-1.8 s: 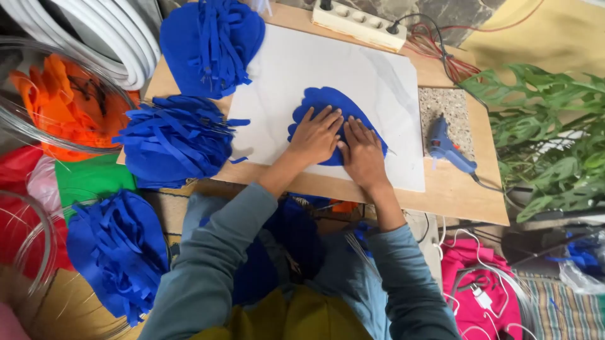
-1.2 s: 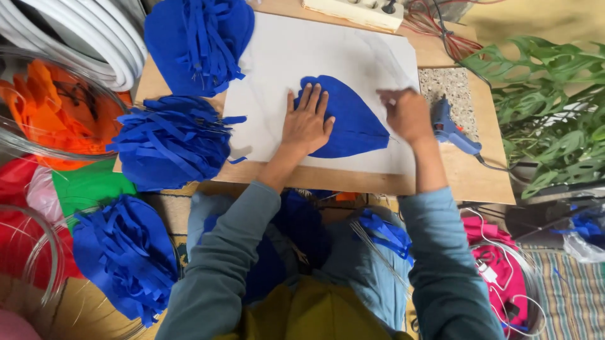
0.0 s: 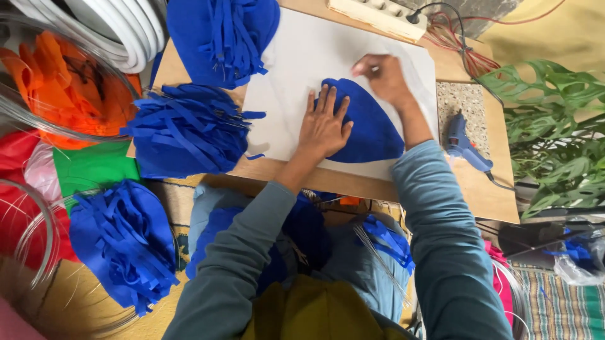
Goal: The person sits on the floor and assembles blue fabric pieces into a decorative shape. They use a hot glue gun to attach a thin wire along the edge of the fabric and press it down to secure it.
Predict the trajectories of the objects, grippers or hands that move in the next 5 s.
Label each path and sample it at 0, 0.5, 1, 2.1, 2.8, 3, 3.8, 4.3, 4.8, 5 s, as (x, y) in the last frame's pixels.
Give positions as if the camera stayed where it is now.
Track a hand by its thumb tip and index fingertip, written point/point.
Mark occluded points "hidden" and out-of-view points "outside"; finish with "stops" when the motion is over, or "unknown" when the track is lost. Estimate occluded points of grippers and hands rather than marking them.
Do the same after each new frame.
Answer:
left hand: (351, 123)/(344, 98) (350, 120)/(345, 96) (351, 121)/(346, 99) (364, 131)/(363, 108) (348, 115)/(357, 101) (332, 123)/(344, 110) (354, 156)/(356, 133) (346, 122)/(344, 107) (357, 157)/(363, 144) (354, 154)/(362, 144)
right hand: (363, 73)/(354, 71) (332, 72)/(331, 72) (402, 85)/(401, 88) (432, 118)/(419, 144) (439, 138)/(408, 161) (398, 148)/(390, 146) (383, 155)/(390, 142) (442, 277)/(402, 241) (401, 260)/(379, 225) (387, 178)/(383, 166)

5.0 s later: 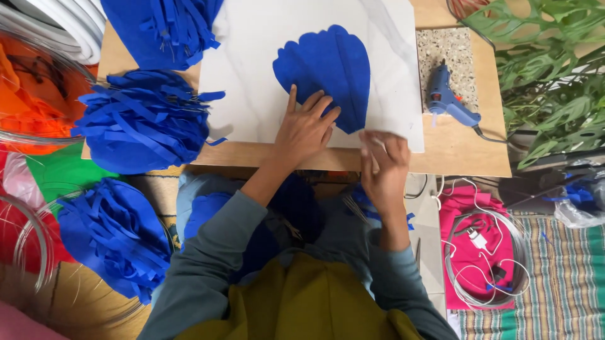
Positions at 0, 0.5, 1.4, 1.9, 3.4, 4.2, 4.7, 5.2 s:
blue scalloped fabric petal with wires: (326, 75) (326, 74) (326, 73) (335, 80) (335, 80) (368, 123) (360, 88) (344, 83)
left hand: (332, 122)/(339, 109) (332, 123)/(339, 110) (328, 122)/(337, 110) (337, 185)/(354, 170) (249, 294)/(238, 311) (312, 280)/(317, 273) unknown
right hand: (363, 148)/(358, 134) (353, 128)/(350, 123) (437, 153)/(432, 158) (353, 265)/(358, 267) (352, 302)/(349, 312) (386, 169)/(396, 147) (370, 132)/(381, 113) (353, 130)/(368, 112)

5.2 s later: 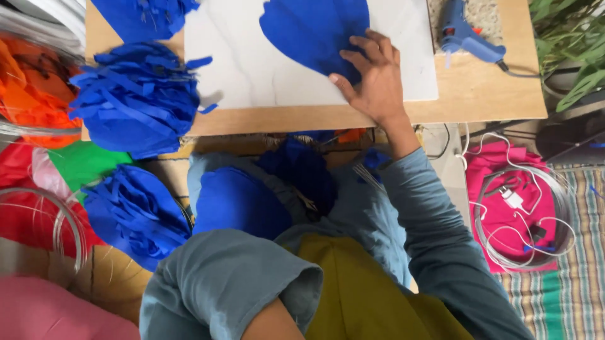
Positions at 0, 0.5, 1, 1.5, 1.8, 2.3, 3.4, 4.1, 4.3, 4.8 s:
blue scalloped fabric petal with wires: (317, 26) (314, 19) (318, 18) (319, 41) (314, 45) (321, 58) (337, 50) outside outside outside
left hand: (355, 329)/(378, 323) (319, 308)/(341, 300) unknown
right hand: (327, 75)/(343, 54) (324, 75)/(338, 51) (347, 56)/(345, 37) (328, 137)/(340, 94) (368, 117)/(359, 81) (352, 119)/(346, 108) (331, 148)/(329, 143) (357, 167)/(354, 151) (376, 178)/(376, 166) (373, 185)/(377, 172)

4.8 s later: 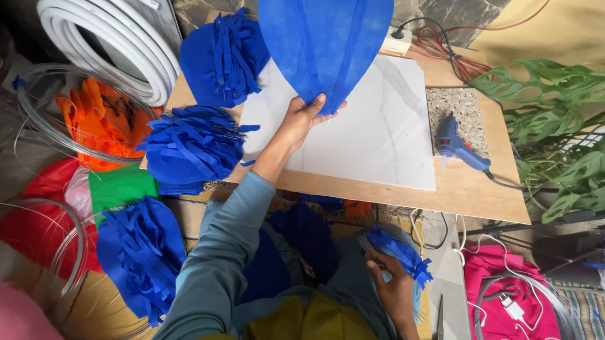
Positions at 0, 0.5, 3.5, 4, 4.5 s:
blue scalloped fabric petal with wires: (325, 33) (327, 64) hidden hidden hidden
left hand: (324, 97)/(333, 94) (319, 108)/(324, 103) unknown

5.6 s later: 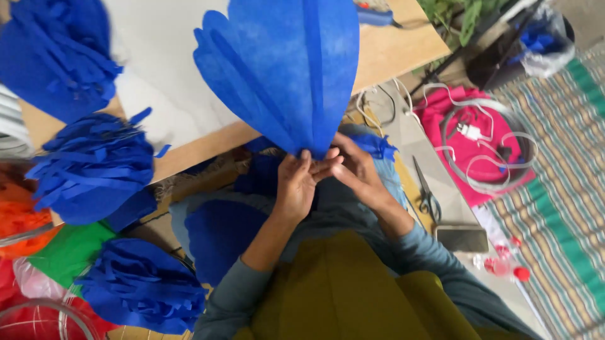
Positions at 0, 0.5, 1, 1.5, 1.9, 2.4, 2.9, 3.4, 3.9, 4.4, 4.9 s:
blue scalloped fabric petal with wires: (284, 61) (284, 110) (338, 99) (467, 116) (405, 150) (401, 151) (401, 151) (399, 150) (451, 142) (278, 53) (186, 70)
black-handled scissors: (426, 194) (426, 194) (426, 194) (426, 194) (423, 192) (420, 190) (431, 204) (421, 212) stops
left hand: (306, 151)/(313, 151) (341, 193)/(297, 142) (340, 158)/(347, 152) (341, 190)/(347, 167) (288, 222)/(292, 204) (292, 217)/(295, 201) (290, 219)/(293, 203) (288, 218)/(291, 203) (288, 224)/(291, 209) (279, 225)/(281, 204) (243, 138)/(231, 118)
right hand: (331, 169)/(324, 132) (334, 151)/(330, 130) (387, 174)/(368, 153) (456, 163)/(450, 163) (415, 180)/(415, 183) (416, 196)/(422, 192) (438, 200)/(441, 202) (408, 176)/(421, 179) (471, 168)/(481, 165) (337, 86)/(341, 84) (238, 65)/(233, 50)

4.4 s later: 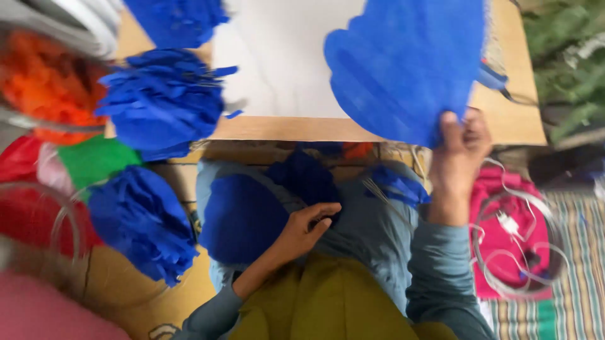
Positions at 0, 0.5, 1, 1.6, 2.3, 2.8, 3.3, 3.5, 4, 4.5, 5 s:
blue scalloped fabric petal with wires: (408, 64) (301, 44) (306, 40) outside outside outside outside outside outside outside outside
left hand: (328, 222)/(337, 204) (340, 130)/(339, 107) (357, 118)/(346, 88) (369, 117)/(358, 89) (372, 114)/(362, 87) (371, 114)/(362, 86) (370, 113)/(361, 86) (370, 113)/(361, 86) (368, 115)/(361, 87) (368, 114)/(360, 87) (354, 117)/(357, 101)
right hand: (450, 118)/(457, 117) (356, 59)/(356, 43) (352, 63)/(359, 55) outside outside outside outside unknown

